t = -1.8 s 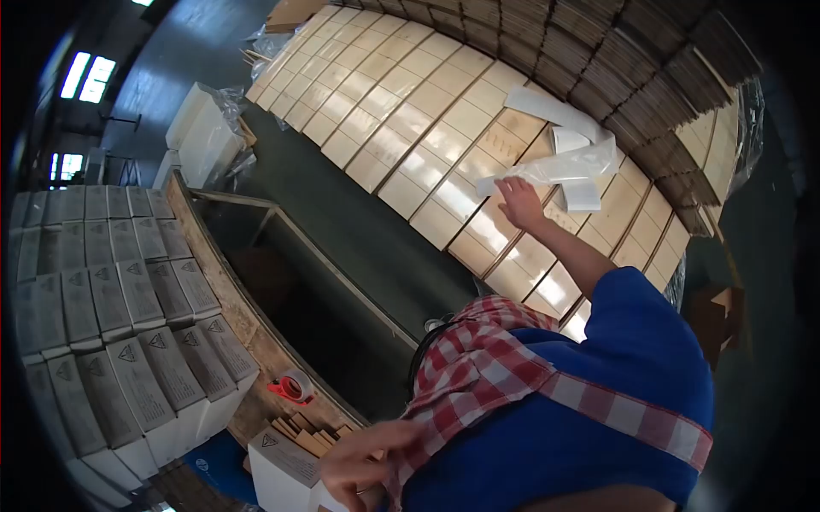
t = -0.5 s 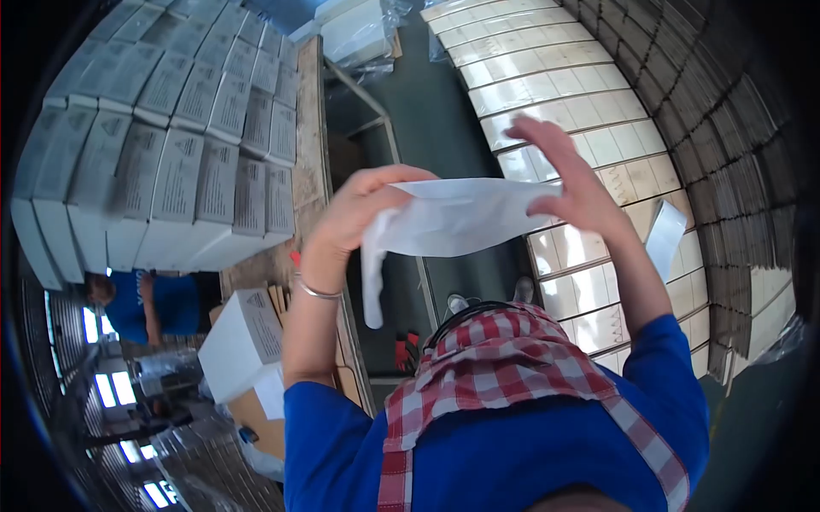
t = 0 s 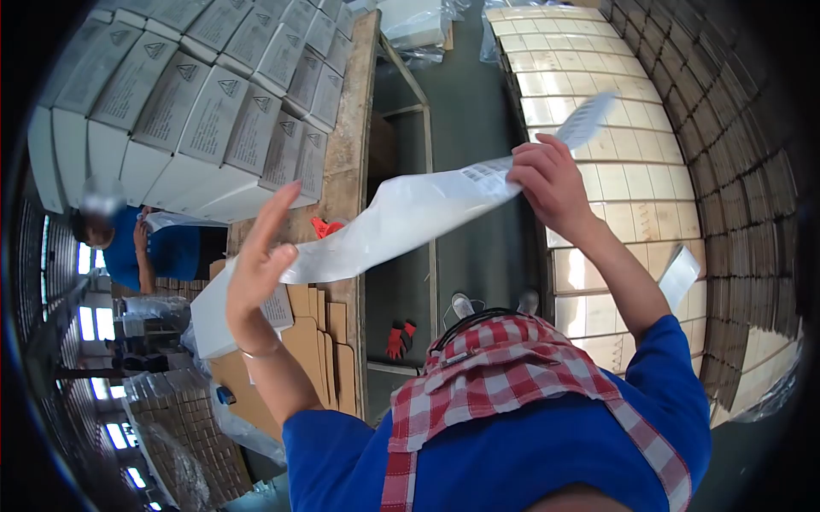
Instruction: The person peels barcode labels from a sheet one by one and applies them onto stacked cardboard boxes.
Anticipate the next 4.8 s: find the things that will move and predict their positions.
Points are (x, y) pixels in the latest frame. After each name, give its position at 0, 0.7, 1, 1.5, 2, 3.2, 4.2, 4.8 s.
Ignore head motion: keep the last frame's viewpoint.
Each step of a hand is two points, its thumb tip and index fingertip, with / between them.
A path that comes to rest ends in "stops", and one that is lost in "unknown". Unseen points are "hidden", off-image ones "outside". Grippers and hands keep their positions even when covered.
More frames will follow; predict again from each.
white barcode label sheet: (429, 211) (409, 222) (363, 224) (286, 179) (309, 51) outside outside outside
barcode label strip: hidden hidden hidden hidden (331, 17) outside outside outside
left hand: (301, 245)/(297, 194) (409, 180)/(416, 173) (392, 183)/(408, 175) (319, 166)/(330, 166) (309, 64)/(310, 63) outside outside outside
right hand: (522, 182)/(517, 175) (518, 169)/(499, 156) (427, 162)/(402, 142) (325, 158)/(319, 151) (346, 1)/outside outside outside outside

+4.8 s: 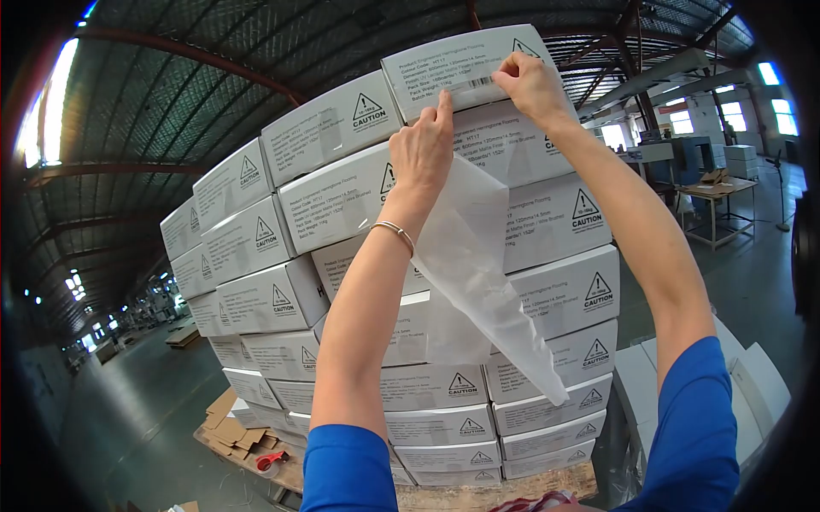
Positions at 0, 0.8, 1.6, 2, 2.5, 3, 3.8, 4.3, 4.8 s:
white barcode label sheet: (471, 256) (462, 254) (483, 377) (490, 389) (482, 349) (491, 339) (478, 293) (473, 291) (456, 339)
barcode label strip: hidden hidden hidden (510, 363) (540, 231) (520, 217) (504, 165) stops
left hand: (435, 127)/(441, 94) (435, 124)/(440, 95) (492, 314)/(492, 302) (507, 328)/(511, 333) (473, 273)/(470, 271) (484, 232)/(475, 237) (474, 172)/(464, 178) (475, 172)/(460, 178) (457, 209)/(476, 173)
right hand: (494, 74)/(504, 75) (521, 71)/(533, 67) (525, 328)/(526, 323) (525, 343)/(525, 330) (571, 220)/(574, 221) (557, 206)/(562, 208) (533, 150)/(540, 150) (531, 151)/(540, 152) (541, 175)/(535, 151)

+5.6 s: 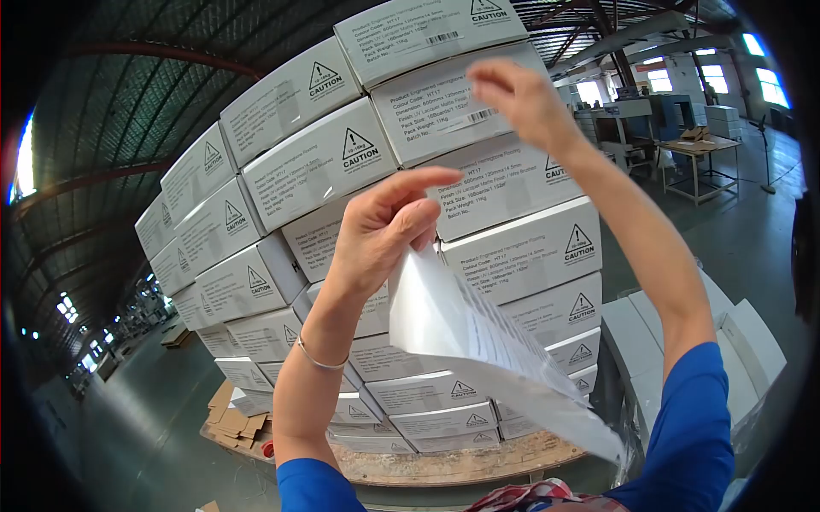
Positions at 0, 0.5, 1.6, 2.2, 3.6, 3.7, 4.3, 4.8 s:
white barcode label sheet: (468, 333) (410, 361) (446, 404) (478, 379) (500, 297) (502, 297) (468, 336) (505, 409)
barcode label strip: hidden hidden hidden (529, 280) (504, 200) stops
left hand: (437, 199)/(453, 175) (424, 252)/(446, 228) (458, 363)/(465, 360) (474, 322)/(468, 311) (474, 205)/(465, 212) (474, 205)/(464, 212) (461, 261)/(478, 232) (490, 360)/(497, 346)
right hand: (477, 89)/(472, 73) (465, 34)/(459, 26) (481, 369)/(469, 355) (553, 275)/(554, 271) (536, 188)/(536, 172) (535, 189)/(535, 173) (559, 215)/(561, 184) (523, 396)/(517, 387)

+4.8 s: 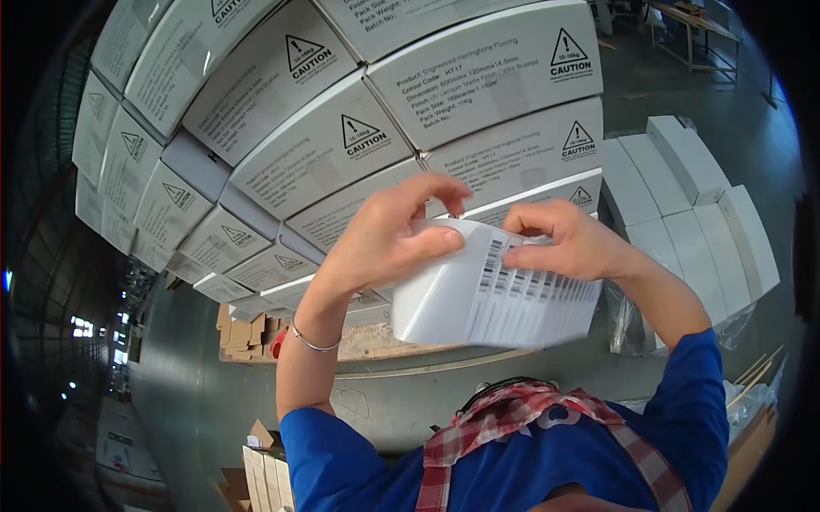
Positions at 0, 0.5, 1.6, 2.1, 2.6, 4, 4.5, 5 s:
white barcode label sheet: (487, 292) (435, 347) (492, 224) (493, 204) (475, 217) (473, 352) (485, 322) (509, 285)
barcode label strip: (487, 275) (471, 336) (498, 111) (497, 103) stops
left hand: (455, 222)/(464, 198) (460, 293)/(470, 292) (460, 131)/(453, 138) (457, 117)/(449, 129) (446, 154)/(442, 120) (507, 298)/(516, 297) (473, 266)/(466, 250) (490, 231)/(484, 234)
right hand: (511, 271)/(502, 254) (491, 301)/(492, 290) (543, 97)/(550, 95) (537, 90)/(549, 90) (568, 85)/(574, 66) (530, 310)/(522, 295) (574, 215)/(578, 212) (562, 204)/(563, 196)

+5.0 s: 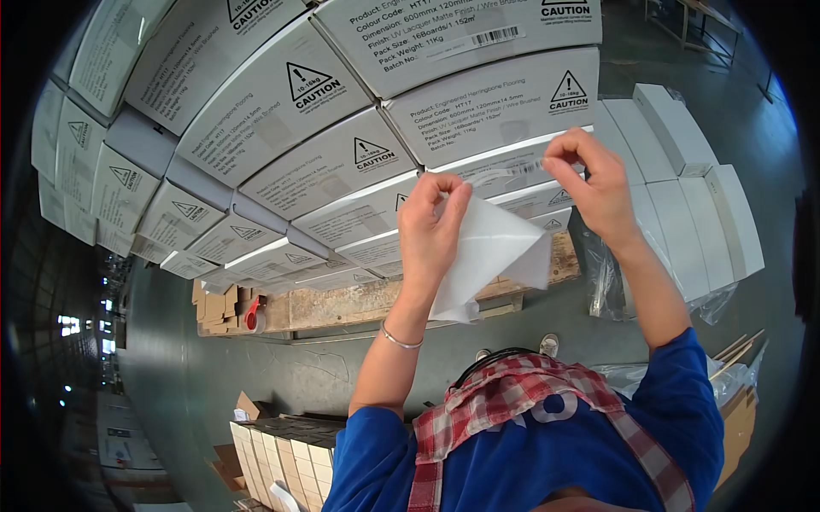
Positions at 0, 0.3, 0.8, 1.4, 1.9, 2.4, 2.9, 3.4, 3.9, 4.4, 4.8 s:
white barcode label sheet: (487, 253) (478, 233) (486, 223) (471, 237) (485, 297) (463, 329) (466, 308) (488, 290) (499, 271) (506, 259) (501, 264)
barcode label strip: (507, 173) (497, 134) stops
barcode label strip: hidden hidden hidden hidden hidden hidden (525, 225) (514, 219) (509, 188) (509, 182) (511, 181)
left hand: (464, 191)/(457, 194) (462, 147)/(455, 155) (463, 143)/(453, 153) (447, 161)/(445, 159) (479, 252)/(477, 251) (494, 267)/(505, 269) (461, 247)/(461, 241) (479, 236)/(475, 237) (479, 197)/(479, 202) (480, 193)/(481, 202) (474, 199)/(475, 208)
right hand: (550, 163)/(553, 154) (532, 128)/(536, 103) (530, 124)/(537, 103) (549, 135)/(547, 123) (510, 271)/(501, 254) (507, 290)/(497, 265) (553, 217)/(558, 212) (555, 215)/(561, 211) (537, 182)/(543, 180) (536, 179)/(542, 176) (541, 177)/(548, 174)

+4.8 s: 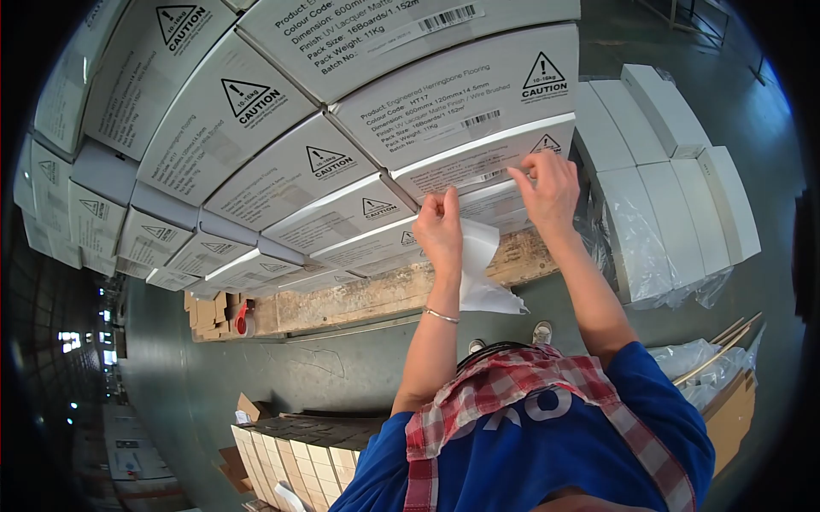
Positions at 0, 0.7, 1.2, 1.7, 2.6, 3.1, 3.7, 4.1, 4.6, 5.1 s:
white barcode label sheet: (479, 265) (465, 280) (447, 311) (445, 320) (436, 327) (442, 330) (437, 331) (447, 337) (417, 338) (412, 335)
left hand: (447, 197)/(449, 206) (443, 216)/(449, 216) (425, 257)/(433, 254) (423, 265)/(432, 263) (411, 272)/(423, 270) (420, 275)/(431, 271) (417, 275)/(429, 273) (434, 281)/(445, 282) (407, 284)/(419, 284) (408, 282)/(419, 285)
right hand: (518, 171)/(525, 168) (505, 179)/(499, 175) (473, 186)/(467, 181) (450, 200)/(446, 198) (484, 175)/(495, 205) (481, 183)/(500, 203) (479, 174)/(504, 189) (485, 211)/(499, 182) (478, 217)/(488, 181) (453, 222)/(464, 186)

